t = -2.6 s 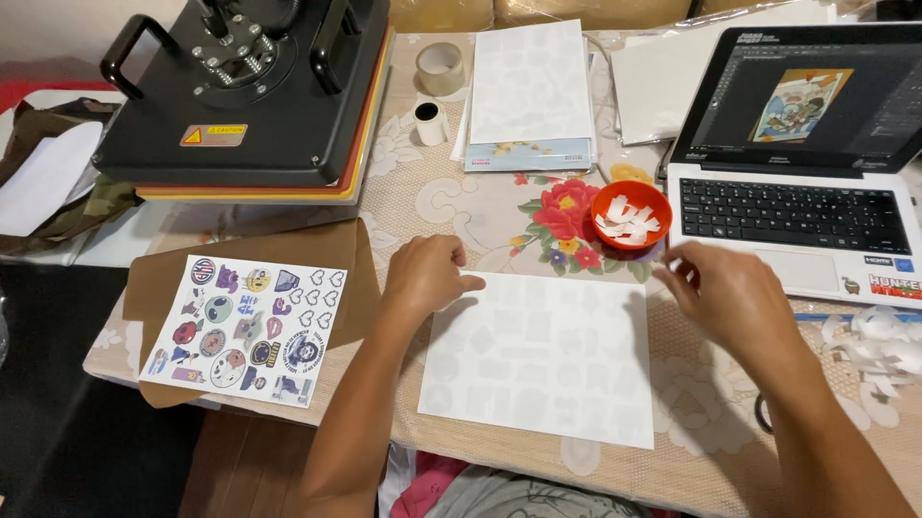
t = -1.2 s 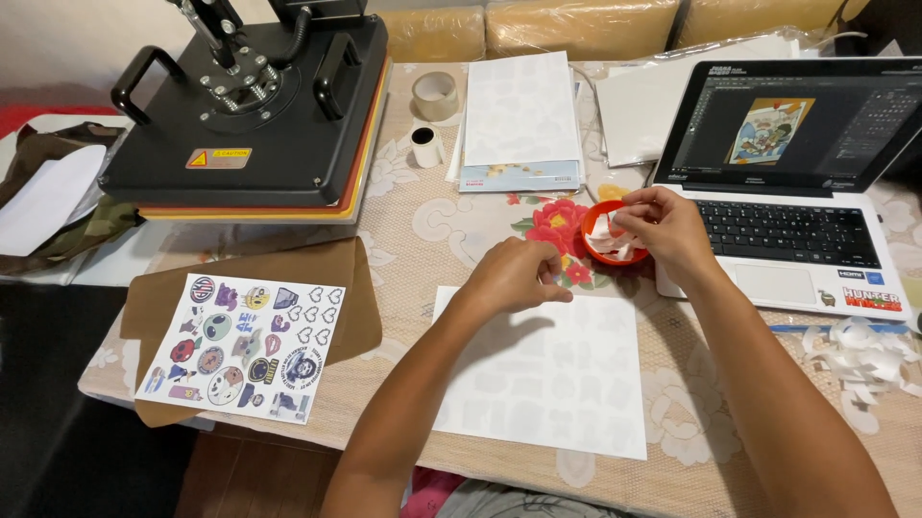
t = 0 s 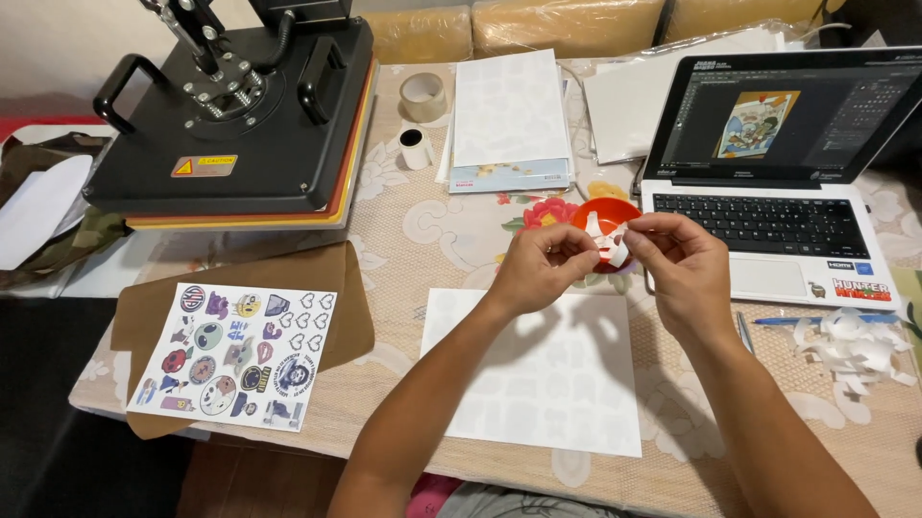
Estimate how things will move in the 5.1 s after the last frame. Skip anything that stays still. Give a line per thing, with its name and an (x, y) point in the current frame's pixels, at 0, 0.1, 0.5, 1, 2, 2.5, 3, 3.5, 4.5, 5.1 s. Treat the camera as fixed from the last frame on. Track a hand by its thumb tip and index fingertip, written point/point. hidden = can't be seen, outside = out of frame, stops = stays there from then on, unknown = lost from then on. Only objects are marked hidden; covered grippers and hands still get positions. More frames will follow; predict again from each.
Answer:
small white tape strip: (617, 248) (615, 250) (609, 259) (601, 269) (710, 347) (712, 354) (714, 360) (680, 345) (596, 263) (593, 286)
left hand: (597, 258)/(597, 253) (600, 267)/(601, 260) (604, 272)/(606, 265) (601, 273)/(603, 266) (656, 325)/(664, 326) (659, 322)/(664, 323) (494, 327)/(487, 283) (485, 345)/(485, 290) (537, 309)/(549, 293) (549, 307)/(552, 297)
right hand: (620, 236)/(628, 225) (619, 238)/(627, 226) (611, 241)/(617, 229) (603, 280)/(601, 263) (720, 341)/(689, 331) (859, 348)/(840, 332) (740, 354)/(709, 337) (683, 347)/(649, 341) (612, 268)/(603, 258) (606, 301)/(601, 290)

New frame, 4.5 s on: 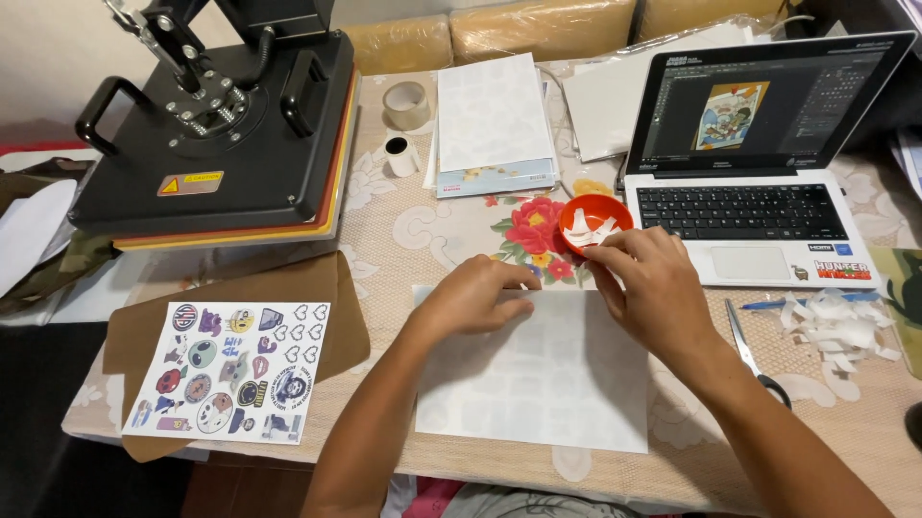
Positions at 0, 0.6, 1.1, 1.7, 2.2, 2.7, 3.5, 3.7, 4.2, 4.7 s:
white sheet with faint printed designs: (530, 366) (530, 364) (530, 367) (532, 364) (536, 363) (533, 365) (530, 363) (530, 361) (538, 338) (542, 317)
small white tape strip: (581, 259) (579, 282) (567, 287) (568, 291) (569, 288) (564, 290) hidden hidden hidden hidden
left hand: (526, 308)/(537, 291) (538, 305)/(540, 295) (538, 313)/(541, 302) (557, 307)/(561, 296) (561, 301)/(566, 290) (561, 302)/(570, 285) (577, 295)/(577, 287) (570, 293)/(571, 282) (559, 263)/(558, 262) (551, 248)/(552, 246)
right hand: (596, 263)/(587, 254) (593, 296)/(587, 285) (585, 304)/(573, 286) (577, 304)/(568, 280) (581, 299)/(576, 278) (583, 300)/(574, 285) (599, 322)/(599, 288) (613, 332)/(653, 270) (610, 336)/(613, 329) (616, 312)/(613, 299)

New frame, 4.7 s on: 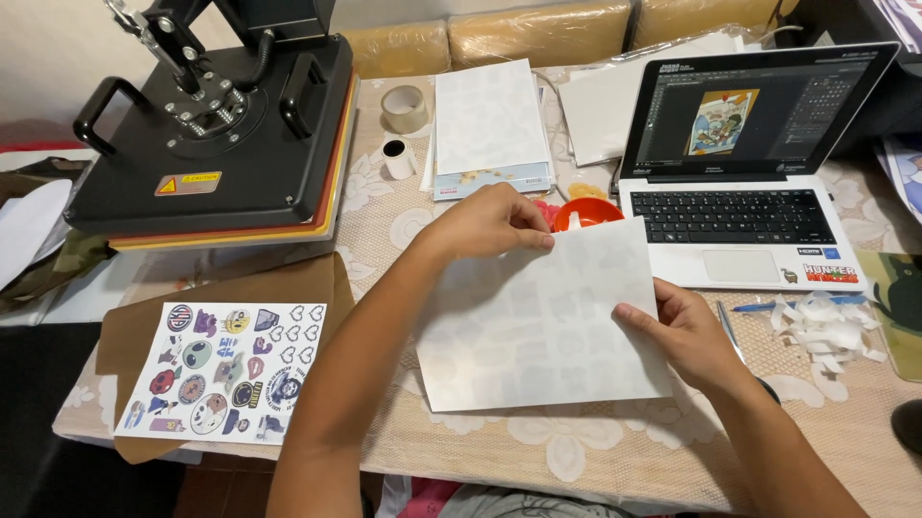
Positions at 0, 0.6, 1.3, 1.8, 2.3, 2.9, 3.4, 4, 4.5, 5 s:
white sheet with faint printed designs: (540, 317) (550, 230) (535, 227) (533, 258) (528, 337) (501, 309) (548, 377) (548, 368) stops
left hand: (549, 248)/(550, 246) (507, 160)/(508, 158) (478, 170)/(475, 154) (465, 223)/(455, 186) (468, 286)/(464, 263) (424, 301)/(412, 292) (431, 358)/(427, 326) (463, 354)/(440, 338) (467, 362)/(447, 342) (477, 351)/(455, 324)
right hand: (613, 311)/(610, 299) (620, 312)/(615, 299) (624, 262)/(624, 241) (596, 295)/(606, 251) (587, 371)/(598, 312) (587, 360)/(583, 321) (621, 335)/(605, 306) (588, 243)/(578, 229) (582, 232)/(571, 213) (597, 221)/(596, 204)

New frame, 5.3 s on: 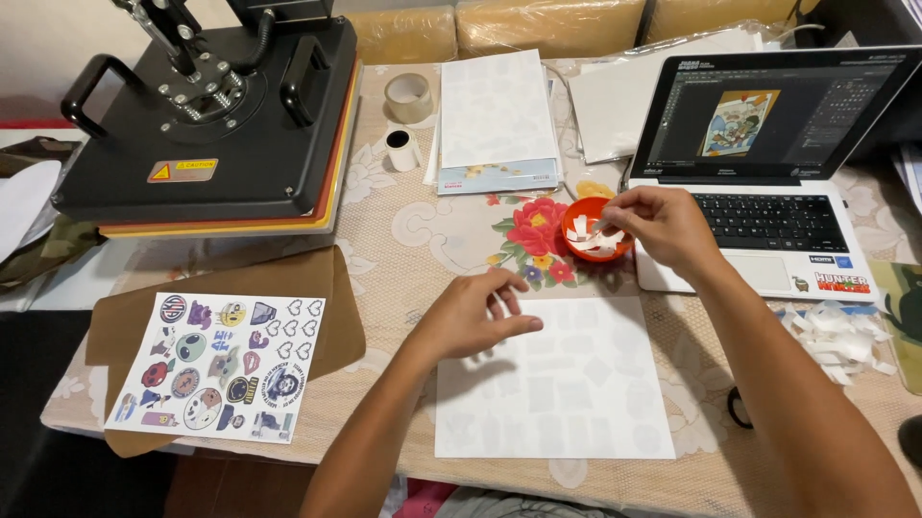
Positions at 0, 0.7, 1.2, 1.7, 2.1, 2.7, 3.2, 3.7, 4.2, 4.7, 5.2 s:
small white tape strip: (608, 230) (599, 292) (601, 297) (597, 305) (652, 310) (681, 298) (685, 332) (688, 359) (676, 355) (686, 343) (670, 329)
left hand: (534, 329)/(521, 294) (587, 308)/(594, 302) (588, 308)/(592, 305) (593, 311)/(599, 307) (583, 303)/(586, 303) (614, 324)/(616, 303) (479, 359)/(466, 309) (491, 362)/(482, 301) (492, 363)/(480, 306) (489, 364)/(484, 304) (499, 321)/(486, 299)
right hand: (608, 217)/(606, 209) (614, 287)/(605, 271) (617, 291)/(604, 277) (607, 311)/(601, 299) (700, 300)/(665, 298) (713, 335)/(675, 311) (863, 326)/(880, 341) (699, 359)/(666, 344) (686, 344)/(654, 328) (691, 329)/(651, 326) (674, 330)/(664, 306)

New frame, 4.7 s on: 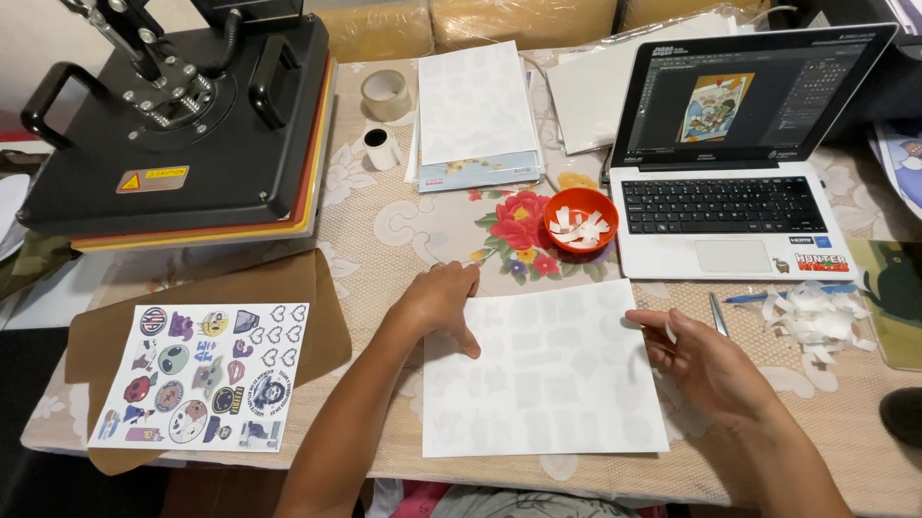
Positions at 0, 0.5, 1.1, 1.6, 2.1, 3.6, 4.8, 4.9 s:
small white tape strip: (670, 331) (653, 318) (495, 270) (493, 285) (495, 293) (494, 295) hidden hidden
left hand: (475, 361)/(468, 301) (483, 317)/(469, 296) (487, 308)/(487, 299) (487, 305)/(485, 294) (488, 307)/(486, 298) (490, 309)/(501, 294) (505, 303)/(495, 300) (504, 303)/(492, 300)
right hand: (674, 316)/(635, 315) (656, 319)/(647, 295) (504, 265)/(500, 256) (507, 282)/(499, 280) (510, 295)/(502, 288) (517, 331)/(502, 314) (595, 270)/(595, 242) (597, 243)/(597, 222)

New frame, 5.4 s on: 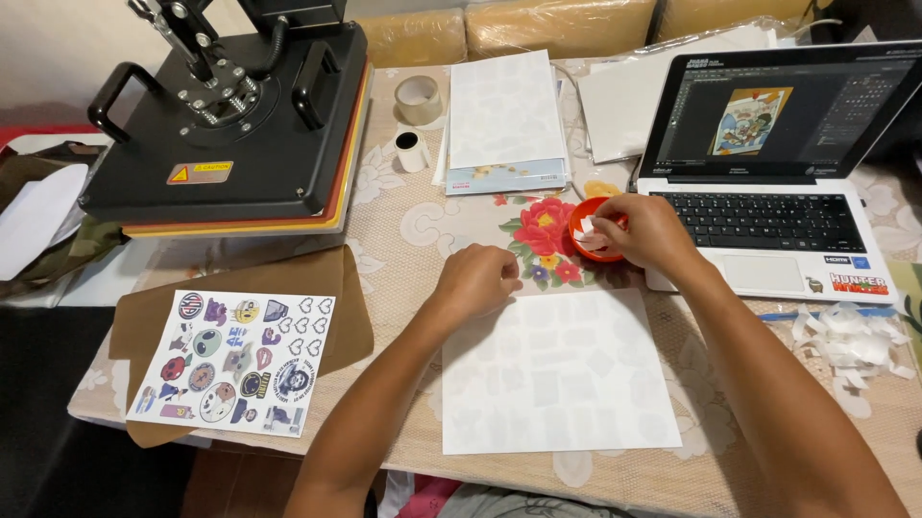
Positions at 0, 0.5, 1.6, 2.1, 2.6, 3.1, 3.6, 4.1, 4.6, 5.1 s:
small white tape strip: (589, 230) (588, 267) (585, 285) (595, 277) (648, 302) (693, 323) (677, 310) (643, 282) (591, 280) (588, 281)
left hand: (519, 289)/(513, 286) (577, 289)/(583, 282) (573, 300)/(580, 294) (575, 293)/(582, 290) (497, 301)/(496, 283) (516, 341)/(513, 301) (516, 344)/(520, 297) (561, 315)/(568, 299) (579, 313)/(587, 303) (582, 312)/(586, 305)
right hand: (601, 228)/(597, 217) (594, 261)/(594, 239) (608, 280)/(600, 272) (653, 293)/(596, 286) (868, 286)/(877, 312) (701, 321)/(667, 320) (682, 309)/(637, 319) (645, 294)/(648, 277) (630, 290)/(609, 287) (628, 298)/(601, 278)

